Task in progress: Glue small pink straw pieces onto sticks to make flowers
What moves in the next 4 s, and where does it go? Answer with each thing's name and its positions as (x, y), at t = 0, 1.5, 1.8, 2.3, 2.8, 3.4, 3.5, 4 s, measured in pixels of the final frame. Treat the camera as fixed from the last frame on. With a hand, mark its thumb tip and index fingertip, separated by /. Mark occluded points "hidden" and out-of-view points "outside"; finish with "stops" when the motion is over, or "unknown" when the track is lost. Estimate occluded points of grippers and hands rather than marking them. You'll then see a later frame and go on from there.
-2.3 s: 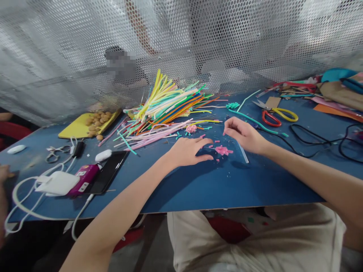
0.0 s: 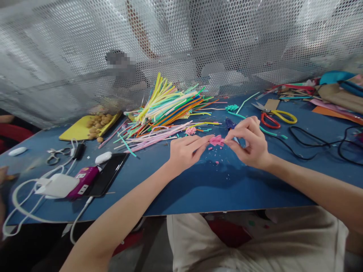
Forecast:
right hand: (226, 140)/(225, 140) (227, 138)/(228, 135) (224, 137)/(226, 137) (224, 136)/(226, 137) (224, 135)/(226, 137) (223, 138)/(222, 138) (223, 138)/(223, 138) (229, 131)/(230, 134)

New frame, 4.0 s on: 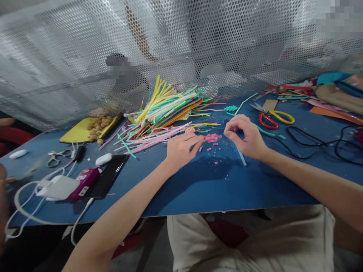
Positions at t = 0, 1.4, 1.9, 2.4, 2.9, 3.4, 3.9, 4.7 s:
pink flower on a thin stick: (212, 138) (212, 140) (213, 141) (214, 145) (211, 139) (204, 133) (206, 133) (214, 142)
left hand: (203, 142)/(204, 140) (202, 143)/(204, 140) (201, 144)/(205, 140) (201, 145)/(206, 142) (200, 141)/(203, 139) (198, 136)/(198, 135) (198, 137)/(200, 134) (202, 143)/(205, 140)
right hand: (227, 132)/(228, 135) (224, 141)/(228, 141) (222, 139)/(215, 135) (221, 144)/(218, 144) (231, 129)/(230, 131) (238, 126)/(237, 128) (228, 132)/(229, 134) (224, 138)/(221, 138)

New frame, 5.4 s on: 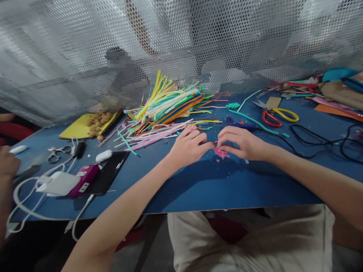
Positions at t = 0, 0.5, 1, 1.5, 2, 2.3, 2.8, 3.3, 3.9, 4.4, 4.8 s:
pink flower on a thin stick: (221, 153) (217, 146) (215, 140) (218, 145) (220, 150) (222, 151) (217, 146) (220, 155) (220, 156) (220, 155) (213, 143)
left hand: (209, 146)/(211, 146) (206, 143)/(208, 142) (203, 141)/(207, 137) (207, 145)/(209, 144) (207, 146)/(210, 145) (207, 146)/(211, 145) (205, 145)/(207, 145) (206, 148)/(210, 149) (207, 148)/(211, 150) (205, 147)/(210, 149) (201, 142)/(205, 141)
right hand: (222, 149)/(219, 150) (227, 142)/(228, 144) (234, 135)/(235, 137) (222, 147)/(221, 146) (222, 148)/(219, 148) (223, 147)/(222, 148) (225, 142)/(225, 143) (223, 149)/(217, 150) (222, 154)/(219, 152) (223, 151)/(225, 152) (230, 133)/(232, 135)

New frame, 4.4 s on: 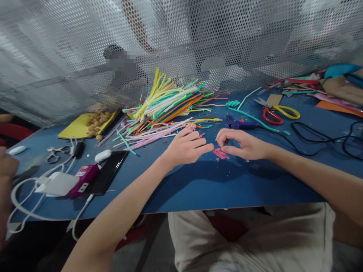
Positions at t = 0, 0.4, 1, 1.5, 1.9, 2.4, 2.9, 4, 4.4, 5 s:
pink flower on a thin stick: (220, 153) (213, 142) (218, 150) (218, 148) (217, 149) (217, 151) (214, 141) (215, 135) (215, 137) (212, 130)
left hand: (205, 146)/(210, 148) (201, 140)/(204, 139) (205, 145)/(210, 144) (204, 144)/(208, 144) (203, 145)/(208, 144) (204, 146)/(209, 145) (200, 139)/(204, 138) (203, 139)/(205, 139) (205, 141)/(206, 141) (202, 135)/(202, 136)
right hand: (223, 149)/(225, 150) (230, 131)/(232, 133) (221, 149)/(218, 147) (225, 147)/(225, 149) (226, 151)/(216, 144) (223, 151)/(221, 151) (229, 135)/(231, 135) (223, 137)/(221, 137) (221, 138)/(220, 136) (230, 125)/(231, 127)

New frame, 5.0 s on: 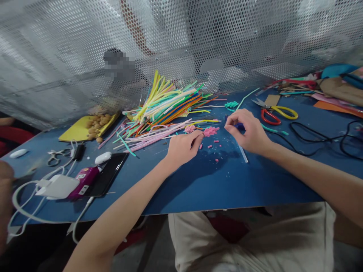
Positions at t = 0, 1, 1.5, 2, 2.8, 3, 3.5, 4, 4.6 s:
pink flower on a thin stick: (210, 131) (206, 122) (210, 124) (211, 128) (212, 130) (214, 130) (217, 140) (218, 144) (217, 140)
left hand: (201, 137)/(201, 138) (199, 131)/(201, 138) (199, 132)/(199, 141) (199, 134)/(199, 141) (199, 135)/(198, 141) (201, 136)/(199, 140) (205, 143)/(202, 146) (207, 147)/(207, 144) (203, 142)/(205, 142)
right hand: (228, 126)/(229, 128) (215, 141)/(219, 141) (220, 132)/(223, 134) (220, 133)/(221, 133) (231, 121)/(231, 124) (226, 132)/(226, 132) (225, 139)/(218, 142) (222, 144)/(219, 144) (233, 124)/(233, 127)

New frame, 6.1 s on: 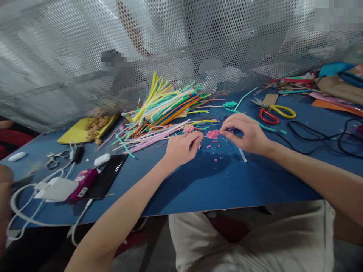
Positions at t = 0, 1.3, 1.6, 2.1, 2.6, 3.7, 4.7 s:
pink flower on a thin stick: (213, 134) (194, 118) (197, 120) (210, 142) (214, 146) (212, 155) (205, 143)
left hand: (199, 138)/(200, 140) (190, 129)/(189, 130) (197, 133)/(195, 133) (208, 143)/(203, 143) (211, 148)/(204, 150) (205, 148)/(201, 148) (198, 139)/(195, 140)
right hand: (222, 134)/(222, 134) (223, 123)/(216, 132) (232, 115)/(209, 136) (236, 122)/(211, 148) (215, 151)/(207, 140) (223, 129)/(222, 132) (220, 148)/(217, 141)

